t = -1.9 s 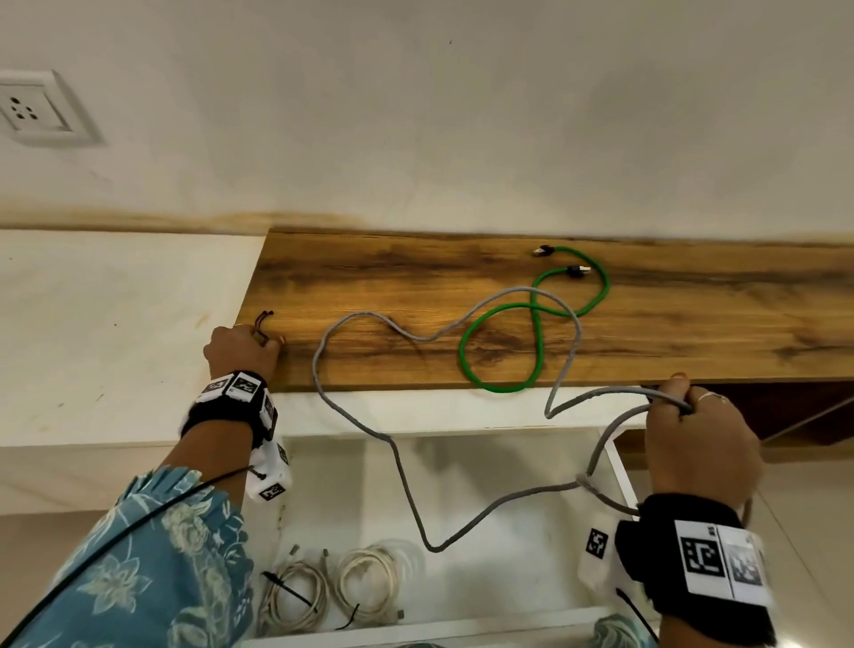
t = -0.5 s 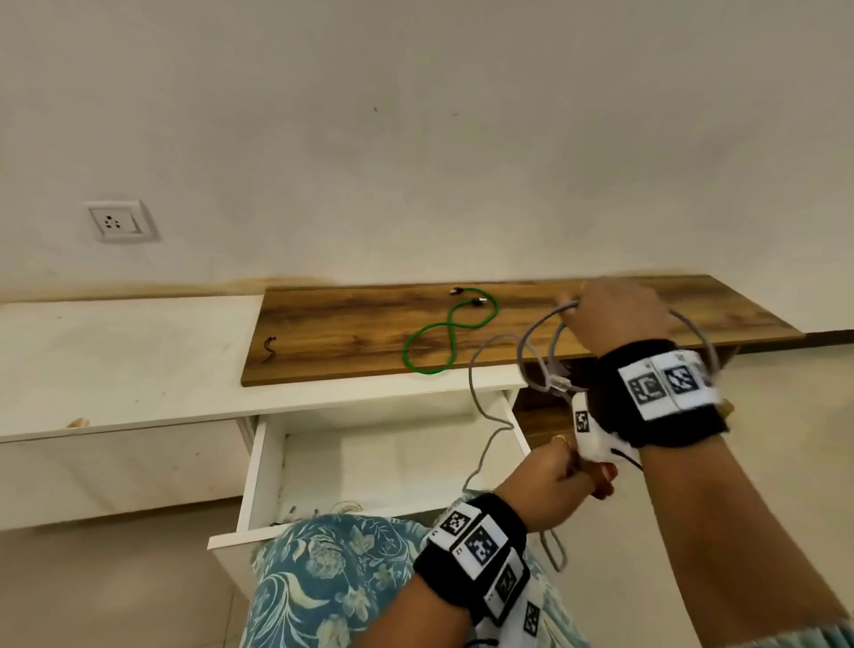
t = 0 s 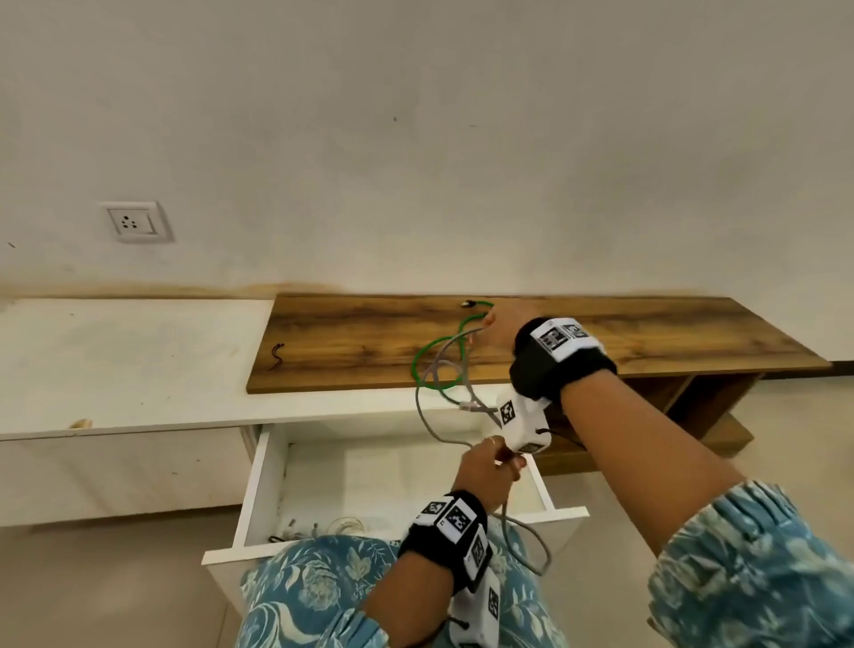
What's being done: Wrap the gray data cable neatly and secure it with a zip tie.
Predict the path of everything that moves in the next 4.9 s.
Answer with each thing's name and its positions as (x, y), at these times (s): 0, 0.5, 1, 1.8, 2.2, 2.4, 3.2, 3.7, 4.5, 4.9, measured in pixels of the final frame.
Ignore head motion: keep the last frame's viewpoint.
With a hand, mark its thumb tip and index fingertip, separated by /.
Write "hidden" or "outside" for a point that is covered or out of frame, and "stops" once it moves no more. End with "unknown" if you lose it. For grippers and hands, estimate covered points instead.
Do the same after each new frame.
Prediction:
gray data cable: (460, 387) (436, 371) (448, 370) (400, 399) (390, 397) (374, 397) (358, 403) (387, 414) (406, 398) (392, 394)
left hand: (519, 458)/(518, 456) (406, 421)/(414, 417) (446, 430)/(451, 421) (395, 367)/(414, 382) (374, 362)/(395, 363) (332, 353)/(356, 346) (343, 377)/(352, 350) (390, 385)/(408, 375) (399, 374)/(413, 406) (371, 361)/(400, 359)
right hand: (472, 341)/(484, 340) (498, 317)/(487, 314) (475, 336)/(462, 317) (397, 397)/(404, 378) (409, 396)/(416, 386) (404, 416)/(402, 414) (385, 410)/(388, 422) (382, 426)/(389, 399) (418, 387)/(417, 389) (421, 380)/(414, 389)

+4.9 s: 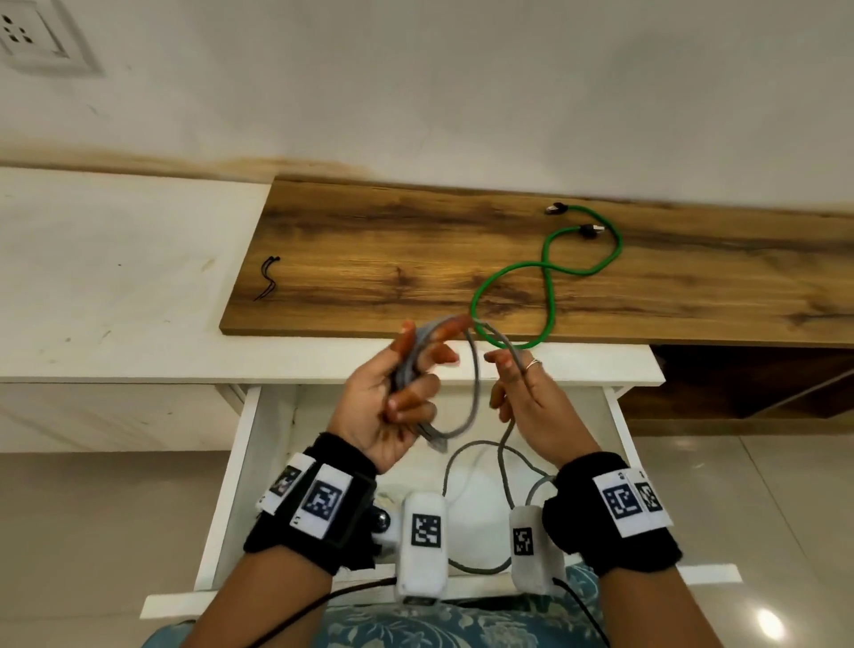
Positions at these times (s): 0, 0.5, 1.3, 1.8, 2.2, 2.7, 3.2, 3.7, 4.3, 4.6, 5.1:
gray data cable: (447, 381) (307, 348) (355, 389) (408, 398) (428, 400) (410, 363) (310, 346) (357, 372) (428, 422) (424, 413) (378, 361)
left hand: (413, 325)/(468, 323) (220, 300)/(276, 272) (321, 310)/(363, 300) (421, 350)/(445, 345) (411, 340)/(458, 387) (347, 301)/(414, 298) (251, 300)/(296, 277) (341, 307)/(382, 296) (443, 370)/(481, 410) (418, 342)/(470, 392) (329, 308)/(394, 311)
right hand: (499, 356)/(480, 362) (457, 420)/(434, 423) (419, 422)/(394, 415) (465, 367)/(449, 365) (455, 350)/(450, 367) (449, 379)/(439, 404) (435, 395)/(416, 384) (409, 413)/(399, 419) (436, 400)/(458, 370) (501, 354)/(499, 379) (437, 432)/(432, 385)

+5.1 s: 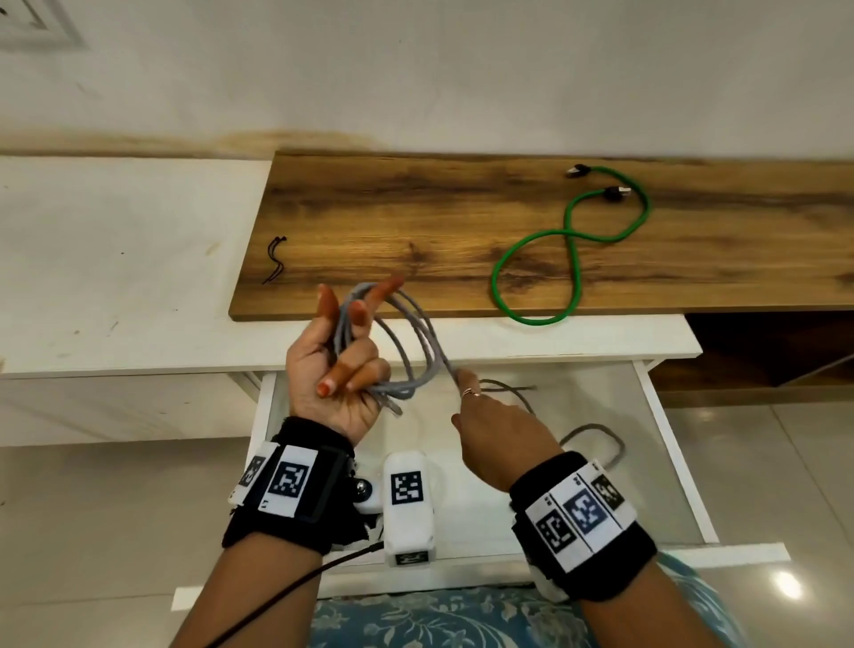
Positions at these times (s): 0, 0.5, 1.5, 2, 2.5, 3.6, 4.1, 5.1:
gray data cable: (398, 343) (343, 342) (413, 388) (442, 417) (461, 401) (388, 368) (411, 386) (365, 330)
left hand: (344, 289)/(413, 289) (264, 293)/(330, 283) (420, 307)/(449, 313) (474, 358)/(491, 416) (424, 316)/(505, 354) (379, 291)/(413, 303) (444, 336)/(454, 378) (322, 291)/(360, 267)
right hand: (462, 415)/(455, 366) (382, 433)/(423, 453) (422, 429)/(460, 471) (456, 404)/(468, 401) (488, 342)/(467, 343) (431, 423)/(419, 413) (439, 387)/(448, 374) (464, 370)/(455, 345)

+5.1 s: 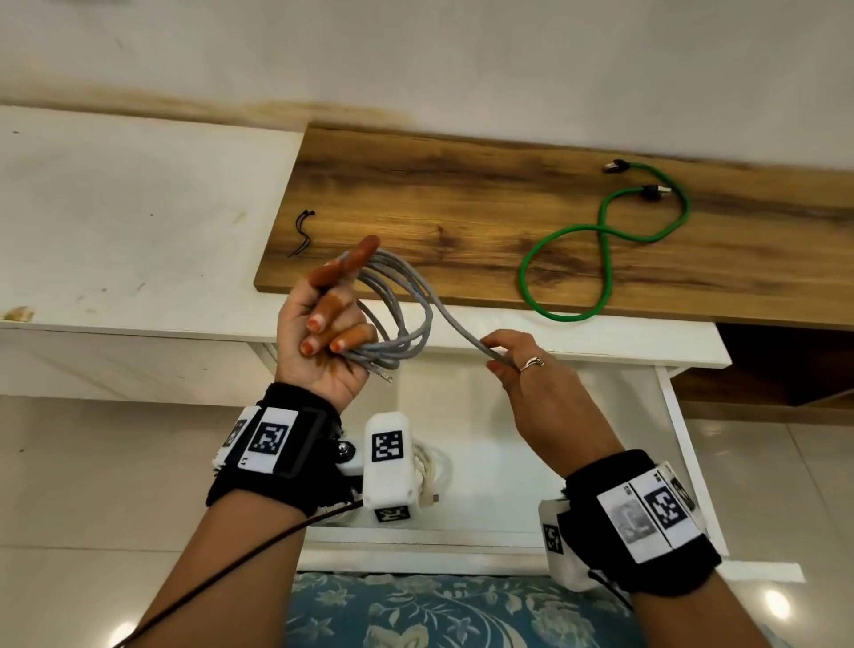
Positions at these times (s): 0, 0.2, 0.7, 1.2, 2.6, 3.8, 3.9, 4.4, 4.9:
gray data cable: (394, 310) (405, 311) (375, 326) (378, 340) (474, 389) (469, 410) (473, 408) (490, 383) (451, 352)
left hand: (355, 267)/(396, 245) (363, 264)/(411, 243) (334, 265)/(358, 259) (387, 277)/(400, 281) (477, 300)/(466, 350) (491, 317)/(481, 383) (490, 311)/(482, 378) (482, 300)/(488, 367) (425, 275)/(431, 314)
right hand: (490, 360)/(482, 334) (518, 353)/(489, 335) (437, 436)/(405, 371) (497, 374)/(450, 353) (500, 332)/(485, 355) (487, 370)/(474, 344) (491, 360)/(482, 342) (545, 307)/(534, 309) (455, 393)/(453, 341)

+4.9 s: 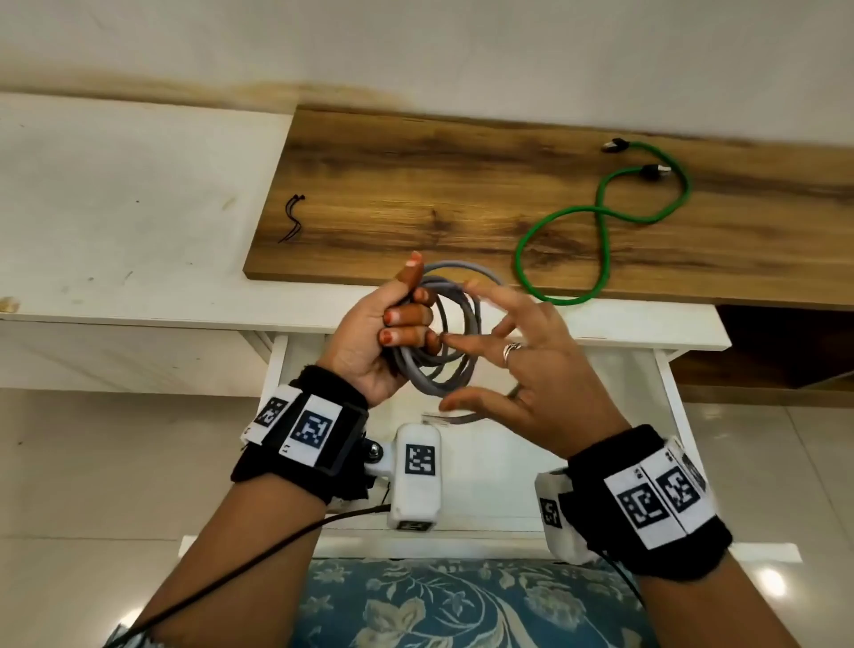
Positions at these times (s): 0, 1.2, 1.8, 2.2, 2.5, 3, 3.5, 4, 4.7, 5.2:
gray data cable: (443, 337) (443, 325) (445, 321) (460, 308) (448, 328) (465, 383) (475, 370) (436, 334) (432, 331) (403, 323)
left hand: (415, 257)/(422, 298) (386, 252)/(409, 282) (385, 255)/(407, 294) (415, 256)/(448, 284) (424, 265)/(429, 306) (493, 329)/(469, 374) (488, 305)/(474, 349) (398, 258)/(410, 294) (379, 255)/(410, 285) (320, 254)/(404, 254)
right hand: (448, 378)/(445, 325) (444, 355)/(451, 330) (434, 365)/(450, 339) (426, 365)/(446, 349) (516, 323)/(553, 266) (492, 329)/(491, 324) (527, 294)/(525, 298) (508, 322)/(484, 299) (484, 318)/(489, 308) (439, 367)/(432, 353)

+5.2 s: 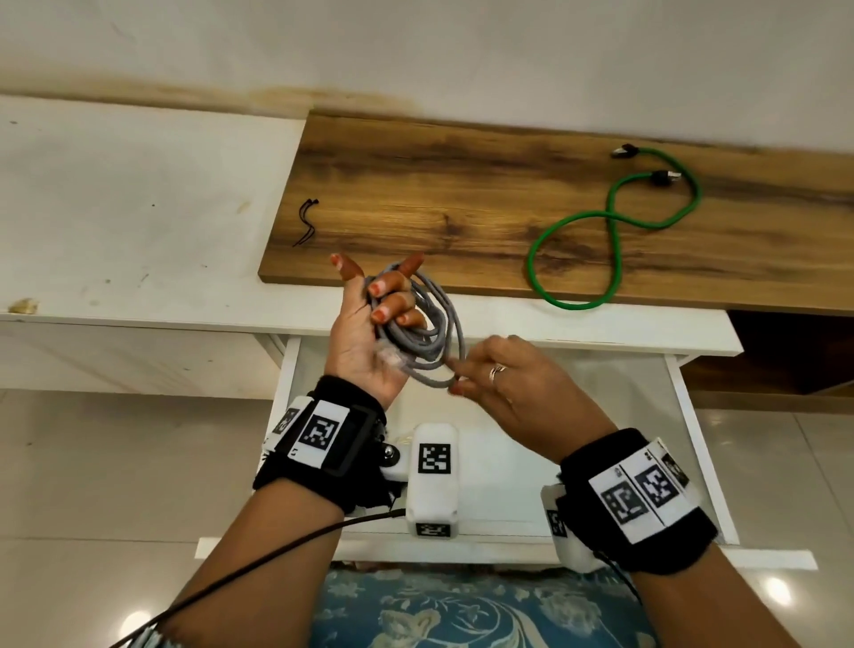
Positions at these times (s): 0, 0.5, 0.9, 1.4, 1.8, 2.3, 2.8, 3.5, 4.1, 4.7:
gray data cable: (420, 327) (434, 322) (461, 344) (433, 335) (438, 338) (452, 330) (441, 322) (485, 341) (507, 351) (454, 313)
left hand: (339, 258)/(421, 258) (388, 266)/(456, 278) (438, 275)/(488, 291) (399, 276)/(436, 277) (407, 277)/(417, 296) (418, 271)/(449, 289) (440, 280)/(465, 280) (465, 287)/(488, 310) (490, 294)/(509, 319) (416, 263)/(438, 280)
right hand: (457, 372)/(447, 357) (438, 357)/(445, 347) (448, 349)/(458, 341) (431, 375)/(449, 344) (460, 345)/(462, 353) (471, 343)/(470, 361) (455, 356)/(462, 359) (511, 321)/(497, 309) (572, 290)/(520, 300) (452, 373)/(464, 334)

